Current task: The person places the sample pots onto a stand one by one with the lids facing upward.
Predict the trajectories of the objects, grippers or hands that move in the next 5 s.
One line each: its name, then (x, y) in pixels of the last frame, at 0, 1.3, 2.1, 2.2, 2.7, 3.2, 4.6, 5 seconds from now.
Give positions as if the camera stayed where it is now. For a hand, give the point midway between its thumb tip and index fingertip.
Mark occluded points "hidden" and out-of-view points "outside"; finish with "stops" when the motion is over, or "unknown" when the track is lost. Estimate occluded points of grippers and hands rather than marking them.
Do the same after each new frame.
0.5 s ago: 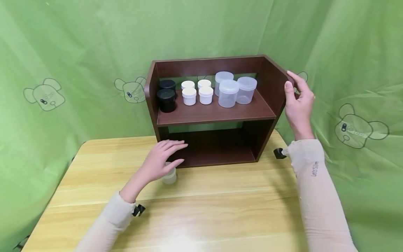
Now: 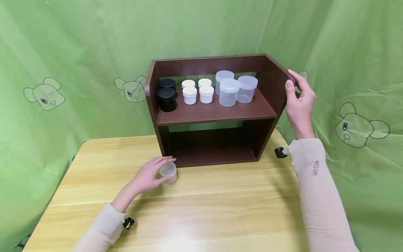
translucent plastic sample pot: (169, 173) (171, 172) (196, 155) (199, 150) (216, 128) (235, 113) (259, 105) (257, 103)
left hand: (184, 167) (186, 169) (209, 154) (212, 150) (230, 128) (250, 110) (274, 101) (272, 99)

